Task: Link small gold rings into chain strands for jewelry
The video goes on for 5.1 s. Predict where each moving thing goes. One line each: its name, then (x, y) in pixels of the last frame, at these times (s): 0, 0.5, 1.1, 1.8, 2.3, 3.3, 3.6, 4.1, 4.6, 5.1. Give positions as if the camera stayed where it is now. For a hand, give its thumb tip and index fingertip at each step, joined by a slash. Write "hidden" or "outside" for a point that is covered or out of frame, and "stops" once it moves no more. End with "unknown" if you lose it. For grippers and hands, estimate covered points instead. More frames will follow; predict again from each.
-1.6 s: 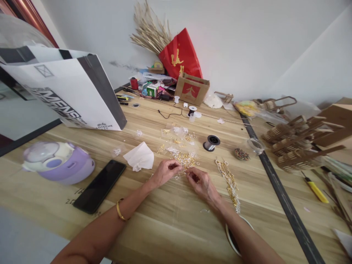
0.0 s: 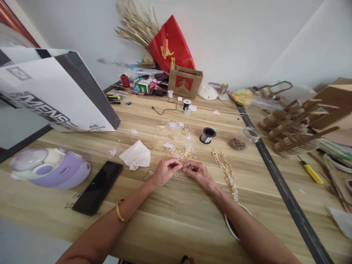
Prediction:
left hand: (183, 166)/(183, 169) (189, 171)/(188, 172) (199, 201)/(205, 204) (191, 171)/(187, 172) (183, 165)/(181, 163) (180, 164)/(179, 159) (180, 163)/(179, 161) (181, 165)/(180, 163) (183, 167)/(183, 165) (182, 170)/(185, 163)

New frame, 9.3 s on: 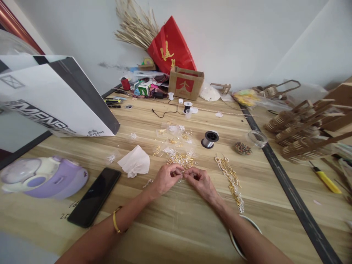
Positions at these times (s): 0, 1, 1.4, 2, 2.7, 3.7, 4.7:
left hand: (183, 176)/(185, 172) (185, 181)/(187, 171) (184, 181)/(188, 172) (185, 180)/(186, 172) (182, 176)/(185, 180) (184, 174)/(182, 177) (183, 175)/(181, 176)

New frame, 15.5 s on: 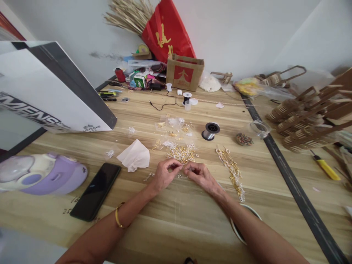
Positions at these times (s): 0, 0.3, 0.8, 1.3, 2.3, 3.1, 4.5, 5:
left hand: (183, 168)/(183, 169) (183, 168)/(183, 169) (184, 168)/(183, 169) (184, 167)/(183, 169) (184, 166)/(182, 168) (186, 167)/(184, 168) (186, 168)/(186, 174) (188, 173)/(186, 174)
right hand: (184, 172)/(186, 177) (184, 171)/(187, 176) (184, 170)/(186, 176) (183, 170)/(185, 176) (185, 166)/(185, 173) (183, 170)/(183, 172) (186, 167)/(187, 169) (186, 168)/(186, 169)

